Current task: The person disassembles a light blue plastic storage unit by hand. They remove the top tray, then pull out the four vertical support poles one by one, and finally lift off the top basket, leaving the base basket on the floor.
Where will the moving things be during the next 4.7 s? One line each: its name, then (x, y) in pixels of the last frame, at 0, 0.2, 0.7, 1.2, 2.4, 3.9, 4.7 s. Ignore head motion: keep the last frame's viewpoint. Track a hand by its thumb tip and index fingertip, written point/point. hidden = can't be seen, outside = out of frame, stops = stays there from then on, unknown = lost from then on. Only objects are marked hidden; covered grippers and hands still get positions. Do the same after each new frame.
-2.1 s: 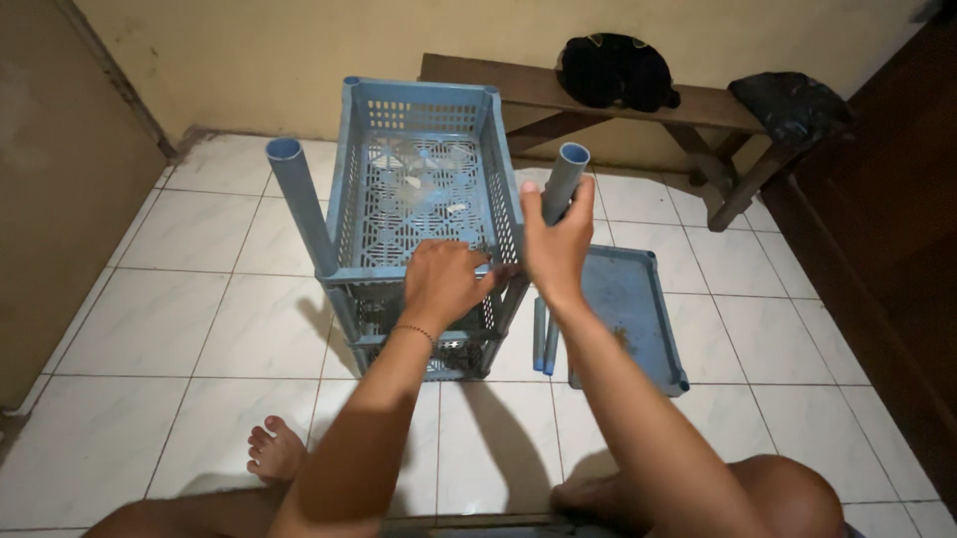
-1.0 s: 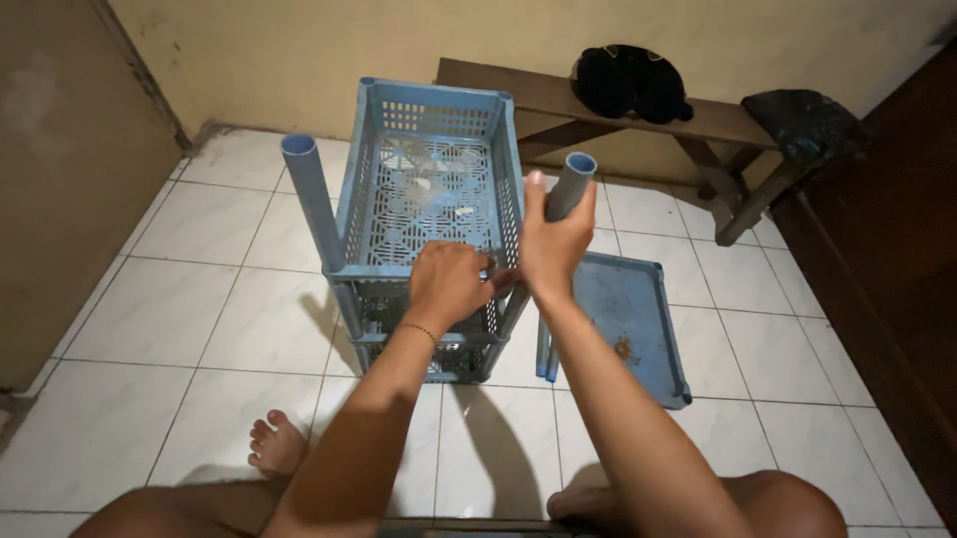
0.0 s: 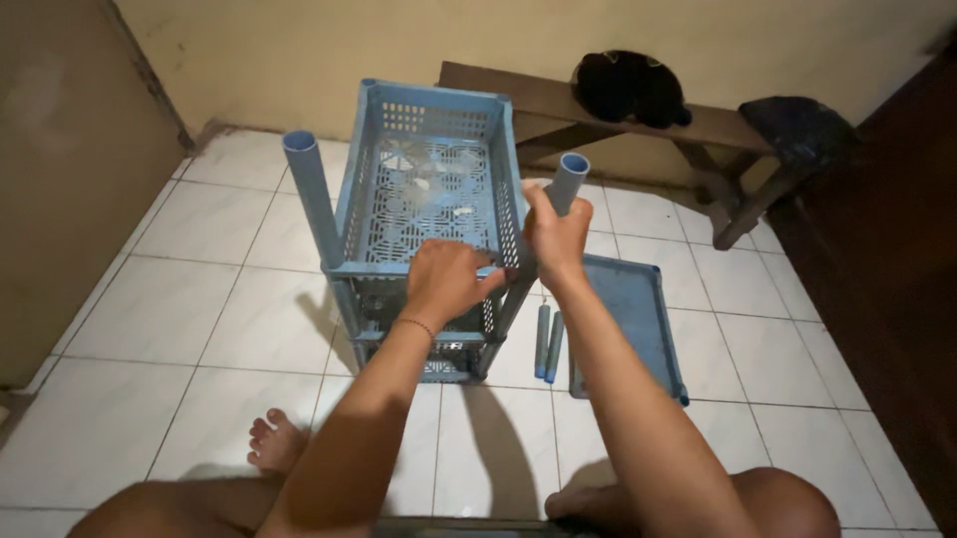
right hand: (529, 183)/(533, 211) (524, 205)/(551, 217) (529, 191)/(525, 215) (519, 208)/(533, 222) (528, 189)/(542, 199) (519, 204)/(530, 219) (523, 199)/(535, 224)

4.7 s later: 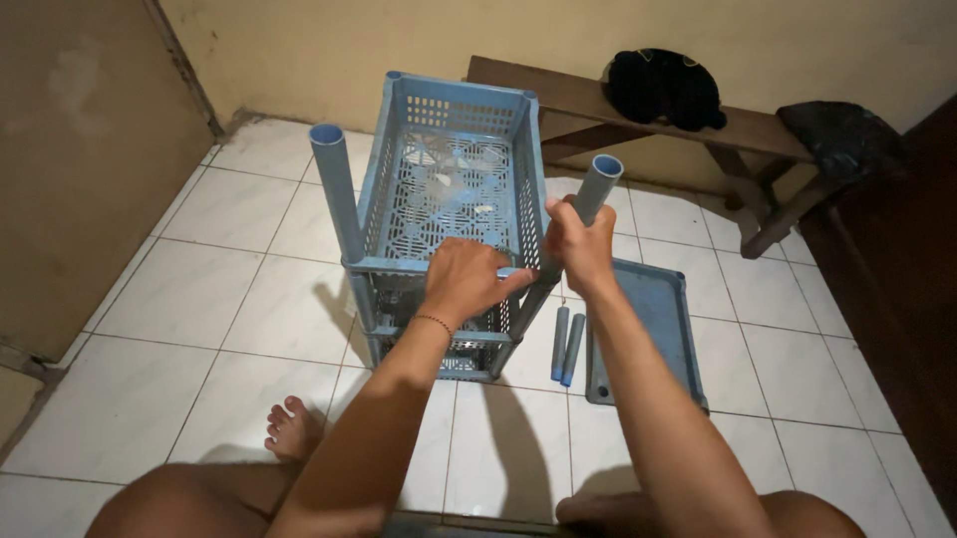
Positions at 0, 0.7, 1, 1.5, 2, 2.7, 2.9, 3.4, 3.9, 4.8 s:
light blue plastic support pole: (586, 205) (585, 207) (590, 207) (588, 207) (585, 211) (618, 192) (632, 202) (594, 317) (571, 326) (584, 317)
left hand: (534, 279)/(500, 275) (529, 279)/(501, 273) (535, 281)/(503, 273) (540, 283)/(503, 274) (532, 279)/(502, 274) (539, 282)/(503, 273) (530, 275)/(503, 262) (581, 370)/(590, 355) (566, 356)/(557, 344) (557, 379)/(556, 343)
right hand: (553, 202)/(564, 228) (559, 200)/(555, 232) (556, 206)/(559, 236) (554, 220)/(569, 237) (557, 208)/(554, 237) (591, 189)/(591, 214) (624, 220)/(615, 215) (584, 320)/(592, 324) (559, 345)/(571, 347) (569, 342)/(580, 336)

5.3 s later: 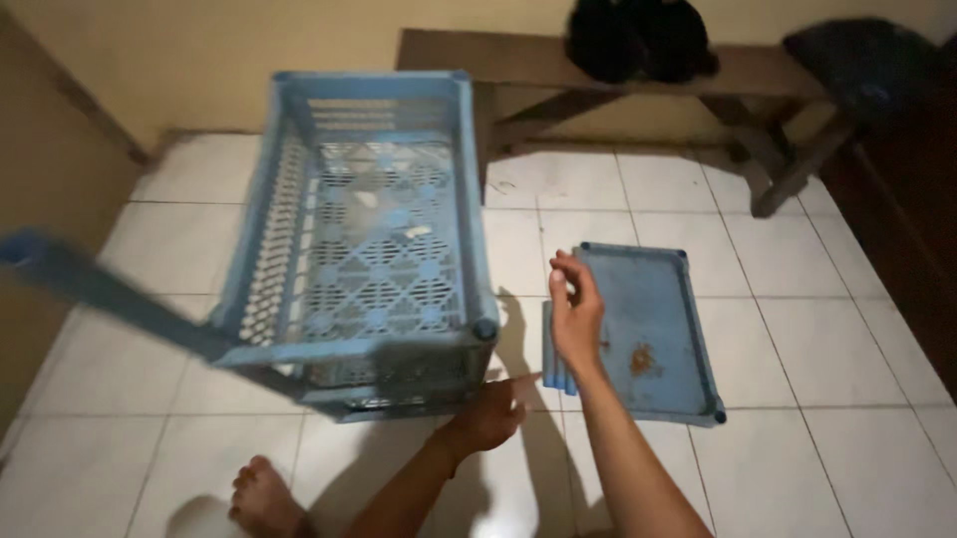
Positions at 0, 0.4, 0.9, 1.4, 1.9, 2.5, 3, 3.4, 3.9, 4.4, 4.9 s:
light blue plastic support pole: (117, 296) (117, 296) (117, 296) (258, 304) (425, 321) (489, 362) (523, 306) (514, 299) (515, 309) (517, 286) (518, 291)
light blue plastic basket rack: (371, 247) (381, 243) (377, 239) (397, 240) (395, 236) (377, 253) (349, 264) (356, 261) (354, 258) (350, 259) (349, 264)
left hand: (521, 409)/(537, 376) (398, 378)/(408, 355) (206, 346)/(167, 316) (297, 360)/(277, 321) (401, 367)/(400, 333) (469, 375)/(449, 340) (472, 356)/(462, 328) (494, 351)/(464, 331) (483, 347)/(463, 327) stops
right hand: (557, 274)/(554, 264) (438, 339)/(435, 312) (434, 326)/(440, 297) (508, 285)/(507, 258) (494, 314)/(474, 261) (502, 311)/(479, 289) (506, 245)/(506, 285) (494, 263)/(523, 285) (501, 235)/(513, 265) (499, 244)/(512, 253) (482, 252)/(502, 267)

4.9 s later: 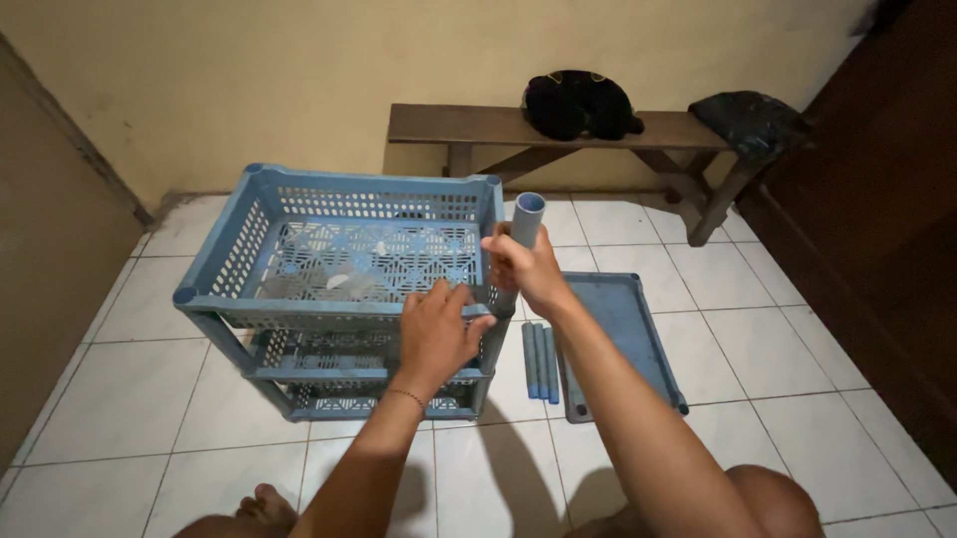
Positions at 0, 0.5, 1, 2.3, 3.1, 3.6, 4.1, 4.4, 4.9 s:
left hand: (491, 322)/(470, 306) (480, 324)/(465, 306) (479, 319)/(464, 302) (487, 319)/(468, 304) (488, 318)/(469, 300) (486, 320)/(470, 300) (471, 319)/(468, 297) (487, 318)/(468, 303) (470, 317)/(467, 298)
right hand: (487, 241)/(502, 252) (486, 222)/(492, 247) (484, 236)/(508, 229) (487, 221)/(498, 251) (488, 230)/(493, 242) (483, 230)/(491, 249) (464, 266)/(519, 244) (476, 248)/(486, 262) (471, 260)/(500, 252)

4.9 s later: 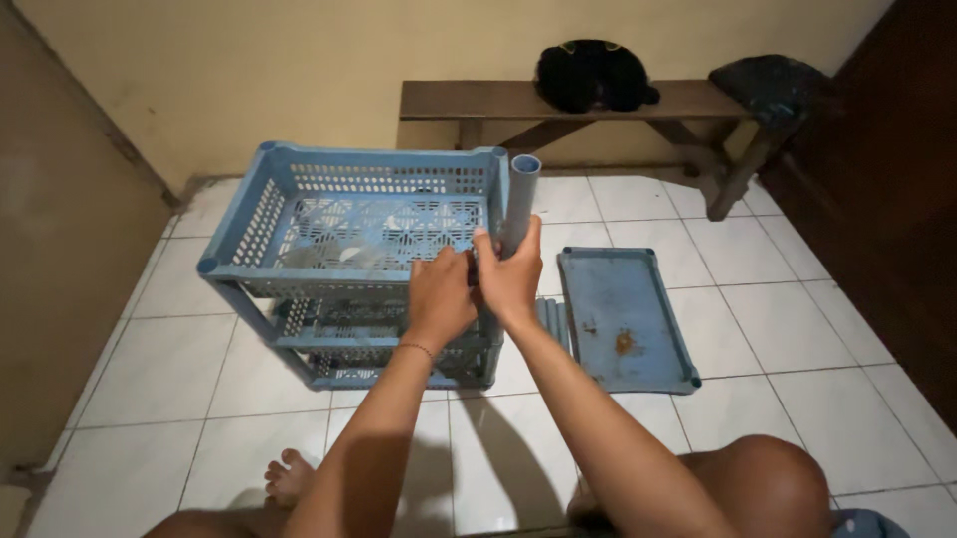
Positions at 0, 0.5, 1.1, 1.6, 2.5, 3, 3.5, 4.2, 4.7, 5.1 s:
light blue plastic support pole: (516, 214) (528, 200) (583, 238) (567, 324) (566, 314) (569, 301) (575, 343) stops
left hand: (480, 290)/(477, 271) (497, 289)/(476, 275) (494, 286)/(468, 239) (557, 353)/(557, 333) (556, 365)/(550, 348) (528, 400)/(535, 387) (504, 382)/(510, 368) (477, 306)/(483, 278) (492, 300)/(496, 277) (495, 300)/(498, 269)
right hand: (481, 232)/(510, 225) (495, 220)/(509, 229) (571, 264)/(576, 253) (557, 352)/(571, 344) (557, 350)/(554, 330) (552, 328)/(557, 314) (549, 264)/(554, 250) (529, 274)/(526, 264) (511, 300)/(518, 294) (512, 297)/(514, 299)

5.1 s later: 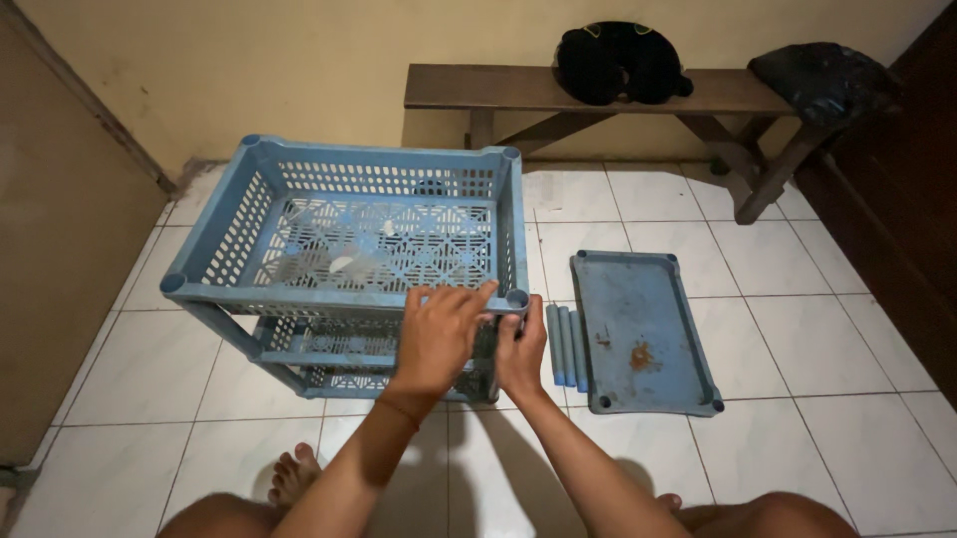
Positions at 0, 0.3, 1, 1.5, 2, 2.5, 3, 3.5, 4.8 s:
light blue plastic basket rack: (365, 262) (372, 264) (368, 262) (368, 263) (369, 262) (393, 266) (387, 273) stops
left hand: (488, 315)/(493, 280) (491, 318)/(500, 282) (489, 314)/(497, 281) (487, 312)/(497, 277) (459, 324)/(460, 316) (373, 302)/(386, 339) (414, 318)/(398, 317) (463, 353)/(439, 347) (379, 306)/(357, 286)
right hand: (508, 310)/(511, 309) (513, 317)/(509, 300) (517, 314)/(520, 307) (514, 309)/(509, 311) (496, 332)/(489, 335) (564, 270)/(559, 254) (533, 286)/(533, 278) (522, 310)/(519, 303) (466, 386)/(479, 370)

